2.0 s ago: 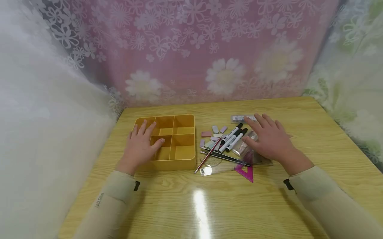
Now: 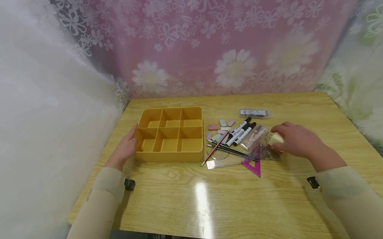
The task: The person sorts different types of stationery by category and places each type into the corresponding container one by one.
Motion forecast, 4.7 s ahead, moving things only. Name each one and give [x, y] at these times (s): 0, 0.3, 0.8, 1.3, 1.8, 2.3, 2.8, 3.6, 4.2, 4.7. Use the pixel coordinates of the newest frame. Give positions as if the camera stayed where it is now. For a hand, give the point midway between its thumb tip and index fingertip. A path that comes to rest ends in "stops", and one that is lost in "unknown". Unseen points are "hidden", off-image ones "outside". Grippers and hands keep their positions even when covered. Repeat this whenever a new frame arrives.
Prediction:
pink and yellow sticky note pad: [275, 139] [275, 138] [258, 126] [216, 101] [172, 106] [146, 111] [147, 121] [148, 125] [153, 121] [153, 121]
right hand: [274, 140] [274, 139] [252, 124] [212, 114] [170, 112] [145, 114] [148, 121] [150, 126] [164, 112] [210, 97]

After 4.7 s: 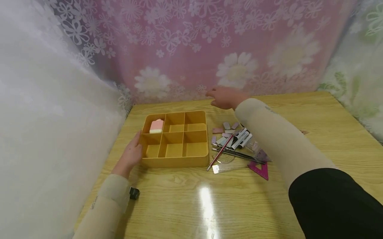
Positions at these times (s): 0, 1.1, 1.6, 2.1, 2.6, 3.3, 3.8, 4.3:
slim clear case with white label: hidden [254, 115] [254, 112] [255, 105] [254, 102] [205, 96] [176, 108] [175, 118]
right hand: [212, 101] [267, 119] [266, 115] [265, 103] [255, 91] [205, 85] [175, 97] [175, 111]

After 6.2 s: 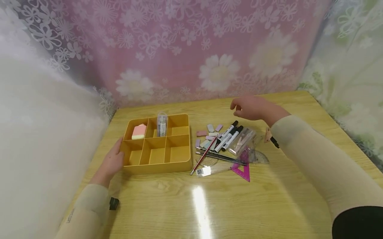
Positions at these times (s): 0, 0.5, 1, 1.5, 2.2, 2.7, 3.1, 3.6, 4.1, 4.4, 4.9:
clear case with pink compass: [242, 141] [242, 141] [241, 143] [241, 144] [240, 143] [242, 136] [236, 132] [208, 123] [173, 114] [159, 118] [159, 125]
right hand: [236, 113] [246, 125] [247, 133] [247, 132] [247, 134] [247, 124] [236, 117] [208, 104] [175, 99] [161, 103] [160, 117]

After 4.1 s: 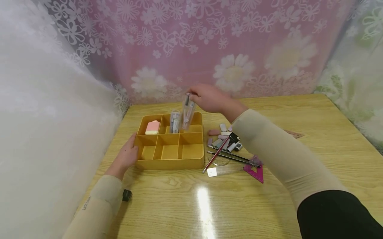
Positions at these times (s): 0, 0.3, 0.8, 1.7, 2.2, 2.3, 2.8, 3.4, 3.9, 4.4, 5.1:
clear case with pink compass: [188, 112] [173, 114] [173, 122] stops
right hand: [191, 96] [177, 100] [174, 114] [190, 113] [209, 116] [213, 117] [234, 122] [250, 123] [250, 125] [253, 127] [252, 121]

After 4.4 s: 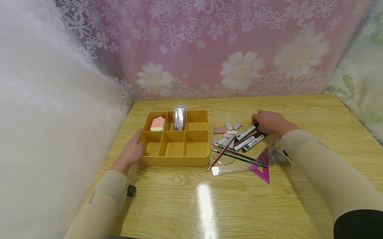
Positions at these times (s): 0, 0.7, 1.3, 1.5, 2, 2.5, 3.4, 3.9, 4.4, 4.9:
white marker with black cap: [248, 131] [249, 127] [240, 125] [237, 123] [216, 109] [199, 114] [191, 118] stops
right hand: [260, 126] [259, 120] [245, 115] [238, 113] [220, 97] [203, 100] [199, 107] [218, 113] [242, 119] [259, 130]

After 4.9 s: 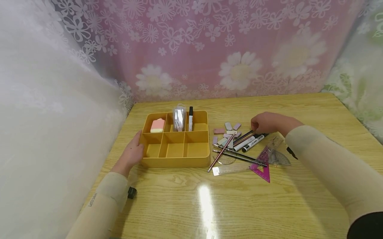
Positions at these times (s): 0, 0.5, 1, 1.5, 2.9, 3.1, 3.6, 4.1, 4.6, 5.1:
white marker with black cap: [247, 141] [248, 141] [248, 140] [245, 134] [208, 108] [203, 111] [196, 119] stops
right hand: [259, 130] [262, 134] [263, 133] [259, 124] [213, 95] [209, 99] [200, 108] [197, 109] [201, 108] [215, 112]

